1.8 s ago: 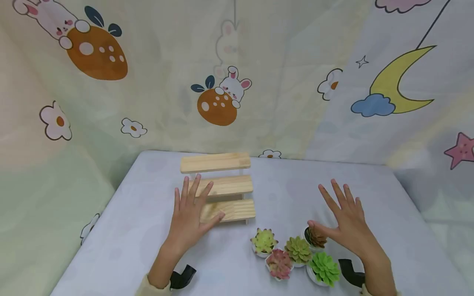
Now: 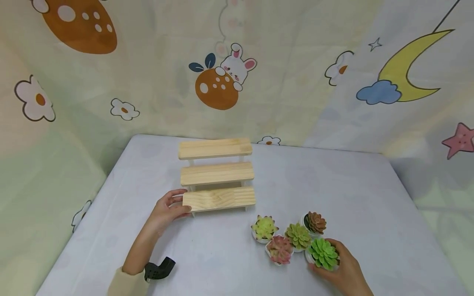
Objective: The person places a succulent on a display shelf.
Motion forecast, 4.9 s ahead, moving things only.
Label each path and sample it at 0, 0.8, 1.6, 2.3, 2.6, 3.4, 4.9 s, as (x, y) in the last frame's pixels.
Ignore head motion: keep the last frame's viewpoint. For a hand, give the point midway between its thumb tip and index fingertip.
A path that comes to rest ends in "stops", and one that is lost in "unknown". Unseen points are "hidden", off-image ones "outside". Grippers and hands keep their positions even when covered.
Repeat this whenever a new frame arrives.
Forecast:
bright green succulent in white pot: (322, 255) (327, 256) (320, 231) (286, 203) (274, 192) (247, 156) (216, 139)
right hand: (321, 254) (324, 254) (317, 230) (282, 205) (269, 193) (245, 159) (215, 142)

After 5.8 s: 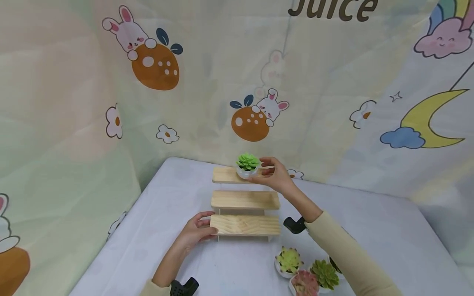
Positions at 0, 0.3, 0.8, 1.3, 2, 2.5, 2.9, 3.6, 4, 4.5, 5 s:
brown succulent in white pot: (335, 265) (335, 265) (335, 265) (335, 265) (335, 265) (341, 257) (341, 256) (345, 252) (343, 242) (330, 224) (312, 213)
right hand: (257, 169) (274, 171) (302, 184) (331, 214) (348, 254) (340, 260) (339, 260) (342, 254) (341, 242) (328, 225) (310, 211)

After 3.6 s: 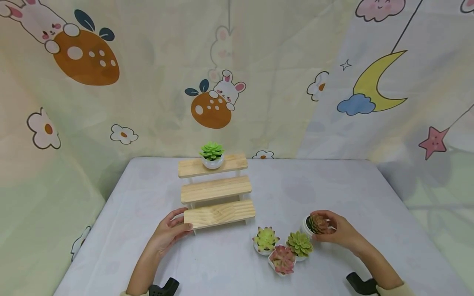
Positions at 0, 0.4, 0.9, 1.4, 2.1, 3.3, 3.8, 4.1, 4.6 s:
brown succulent in white pot: (316, 224) (313, 215) (300, 201) (281, 194) (246, 183) (203, 187) stops
right hand: (315, 226) (312, 215) (299, 202) (280, 192) (245, 183) (201, 190) (200, 190) (201, 191) (205, 189)

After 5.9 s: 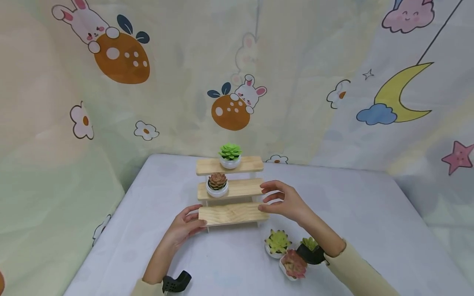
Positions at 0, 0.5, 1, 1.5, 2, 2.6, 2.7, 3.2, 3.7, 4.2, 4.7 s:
olive green succulent in white pot: (310, 247) (310, 247) (310, 247) (310, 247) (310, 248) (310, 246) (312, 244) (313, 231) (303, 215) (291, 201) (274, 194)
right hand: (262, 197) (294, 210) (315, 227) (314, 245) (311, 251) (312, 249) (313, 247) (313, 232) (303, 216) (291, 203) (274, 195)

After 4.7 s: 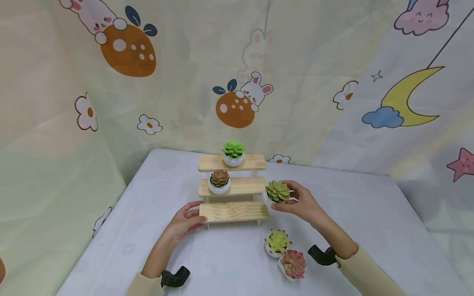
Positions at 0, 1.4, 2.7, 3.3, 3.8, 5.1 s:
olive green succulent in white pot: (276, 194) (249, 179) stops
pink succulent in white pot: (293, 265) (293, 265) (293, 265) (293, 265) (293, 263) (301, 260)
right hand: (276, 195) (253, 179) (282, 206) (295, 239) (292, 263) (299, 260)

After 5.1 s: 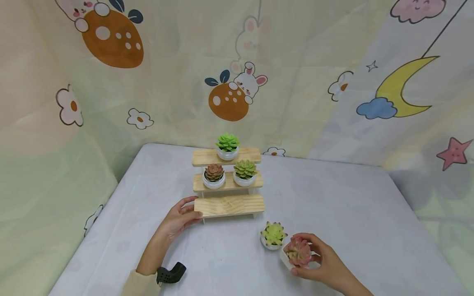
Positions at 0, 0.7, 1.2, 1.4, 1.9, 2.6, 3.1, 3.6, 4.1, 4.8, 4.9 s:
pink succulent in white pot: (297, 253) (279, 242) (256, 234) (247, 231) (225, 217) (222, 202) stops
right hand: (295, 253) (279, 243) (253, 236) (244, 232) (221, 219) (219, 206) (219, 207) (223, 210) (244, 214) (269, 223) (272, 226)

